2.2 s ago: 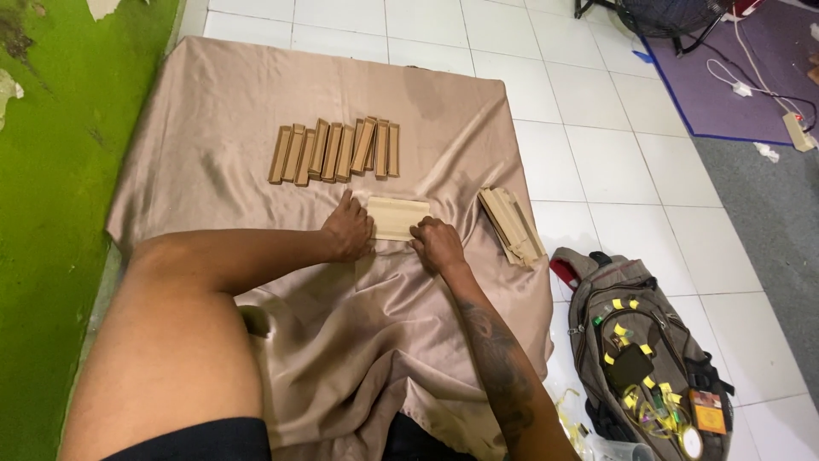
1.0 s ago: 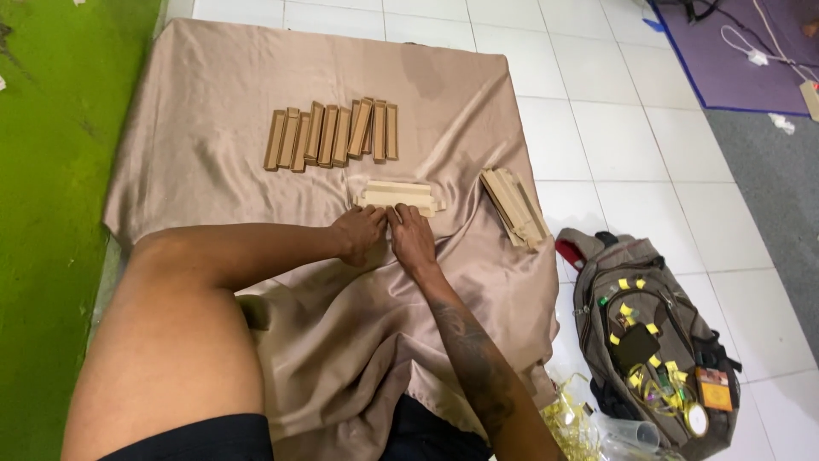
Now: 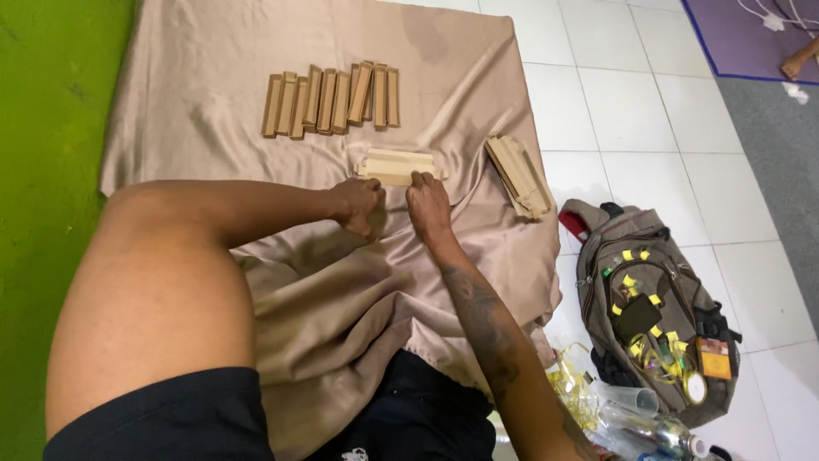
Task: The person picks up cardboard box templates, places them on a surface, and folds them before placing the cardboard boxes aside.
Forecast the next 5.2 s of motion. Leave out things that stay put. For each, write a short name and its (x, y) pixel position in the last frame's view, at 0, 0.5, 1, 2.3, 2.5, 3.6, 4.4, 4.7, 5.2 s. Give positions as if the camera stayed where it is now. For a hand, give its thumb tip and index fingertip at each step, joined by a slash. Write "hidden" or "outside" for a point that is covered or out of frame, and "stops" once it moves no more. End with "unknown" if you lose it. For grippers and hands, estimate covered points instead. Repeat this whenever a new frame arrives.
cardboard box template: (399, 168) (399, 172) (392, 173) (391, 173) (391, 173) (396, 188) (397, 182) stops
left hand: (372, 238)/(380, 198) (365, 203)/(373, 195) (356, 236)/(372, 197) (358, 246)/(361, 196) (356, 227)/(366, 190) (370, 202)/(380, 181) (361, 233)/(380, 190) (370, 220)/(375, 196) (368, 197)/(369, 193)
right hand: (414, 189)/(412, 187) (407, 196)/(405, 196) (389, 197)/(385, 185) (391, 227)/(393, 185) (384, 230)/(391, 189) (405, 195)/(404, 193) (398, 200)/(394, 194) (401, 198)/(392, 193) (398, 191)/(396, 195)

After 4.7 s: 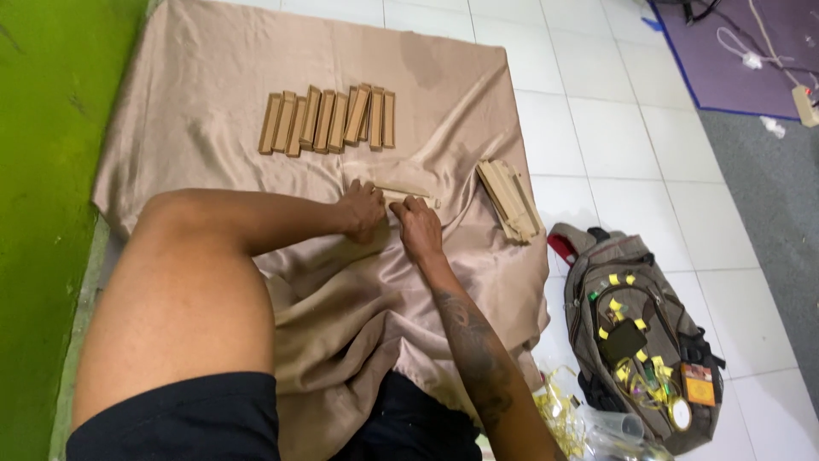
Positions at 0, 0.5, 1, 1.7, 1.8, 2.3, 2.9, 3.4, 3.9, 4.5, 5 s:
cardboard box template: (397, 196) (392, 196) (387, 199) (389, 197) (389, 196) (387, 197) (389, 194) (385, 203) (384, 200) (381, 206) (383, 199)
left hand: (369, 233)/(374, 210) (367, 210)/(369, 206) (350, 239)/(366, 216) (363, 243)/(378, 214) (364, 244)/(377, 209) (366, 262)/(375, 214) (380, 213)/(372, 201) (365, 200)/(361, 201) (366, 199)/(362, 201) (358, 208)/(356, 209) (357, 198)/(357, 200)
right hand: (400, 212)/(392, 207) (397, 205)/(395, 209) (383, 212)/(381, 204) (389, 232)/(390, 209) (391, 234)/(387, 206) (388, 244)/(391, 205) (384, 239)/(395, 201) (392, 213)/(386, 212) (390, 205)/(391, 204) (389, 216)/(387, 212) (396, 205)/(394, 204)

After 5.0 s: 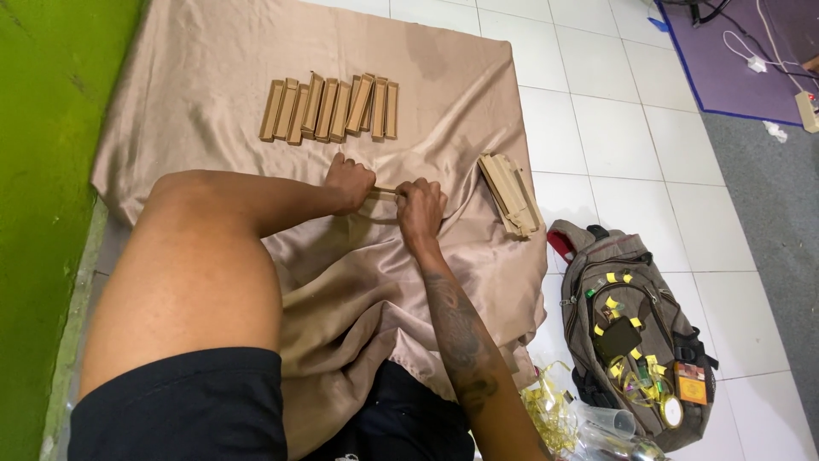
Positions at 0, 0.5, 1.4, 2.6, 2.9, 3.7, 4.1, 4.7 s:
left hand: (359, 189)/(359, 191) (363, 194)/(363, 197) (362, 215)/(365, 200) (357, 183)/(359, 188) (358, 184)/(359, 188) (374, 213)/(372, 197) (372, 215)/(373, 196) (374, 193)/(374, 192)
right hand: (399, 197)/(397, 196) (393, 199)/(391, 197) (405, 217)/(410, 196) (414, 205)/(411, 203) (403, 216)/(407, 197) (381, 217)/(389, 196) (409, 208)/(407, 198) (400, 207)/(399, 205)

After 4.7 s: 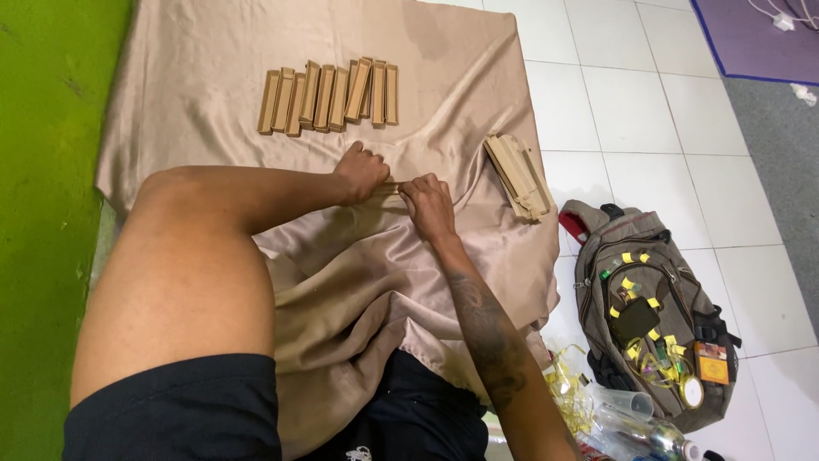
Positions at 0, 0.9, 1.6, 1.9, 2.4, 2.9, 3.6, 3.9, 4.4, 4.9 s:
cardboard box template: (390, 190) (390, 185) (395, 192) (395, 190) (397, 176) (395, 178) (381, 172) (387, 193) (388, 196) (386, 186)
left hand: (375, 181)/(375, 180) (369, 185)/(367, 186) (360, 223)/(375, 194) (371, 224)/(377, 195) (383, 209)/(374, 196) (382, 201)/(381, 199) (360, 201)/(372, 189) (370, 195)/(376, 189) (368, 196)/(368, 186) (359, 181)/(364, 176)
right hand: (401, 194)/(400, 193) (401, 191)/(399, 189) (389, 214)/(390, 193) (392, 229)/(390, 193) (389, 223)/(385, 185) (391, 191)/(397, 164) (397, 189)/(388, 185) (398, 190)/(388, 188) (405, 195)/(396, 197) (406, 192)/(404, 188)

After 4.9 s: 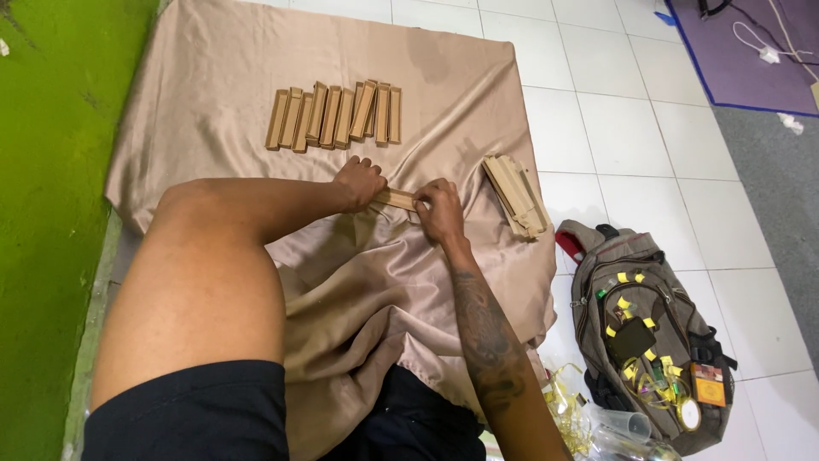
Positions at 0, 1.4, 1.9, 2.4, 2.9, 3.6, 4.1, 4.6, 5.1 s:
cardboard box template: (395, 199) (397, 194) (401, 196) (401, 194) (398, 193) (397, 193) (397, 190) (403, 180) (404, 177)
left hand: (369, 193)/(374, 189) (369, 197)/(377, 197) (374, 201)/(381, 196) (388, 203)/(385, 195) (377, 194)/(377, 194) (377, 193)/(378, 193) (377, 192)/(378, 191) (403, 185)/(402, 164) (380, 212)/(393, 203)
right hand: (415, 204)/(414, 200) (416, 203)/(416, 199) (415, 201)/(418, 204) (419, 194)/(417, 198) (410, 188)/(413, 186) (409, 193)/(409, 191) (395, 202)/(402, 190) (419, 212)/(409, 189) (404, 211)/(399, 203)

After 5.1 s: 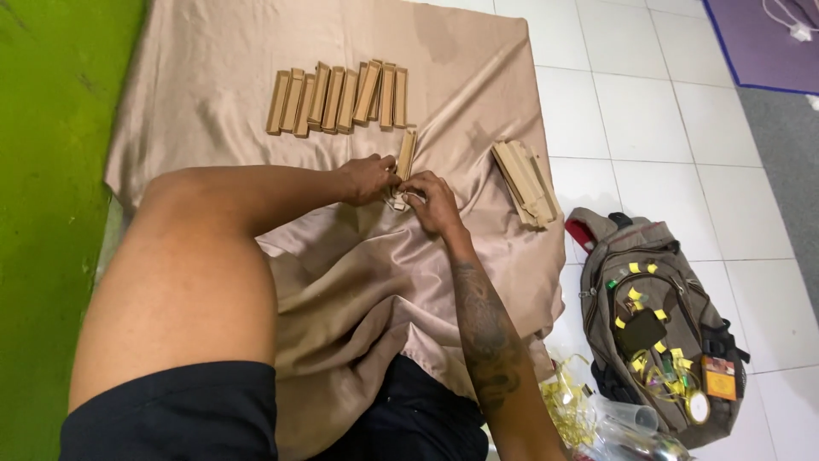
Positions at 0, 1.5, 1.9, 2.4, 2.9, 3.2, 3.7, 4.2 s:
cardboard box template: (404, 163) (398, 159) (406, 190) stops
left hand: (381, 198)/(393, 189) (404, 199)/(403, 178) (378, 205)/(385, 184) (378, 186)/(379, 186) stops
right hand: (404, 198)/(399, 190) (415, 193)/(413, 184) (429, 188)/(419, 177) (419, 187)/(422, 190) (439, 187)/(439, 182) (418, 182)/(417, 179) stops

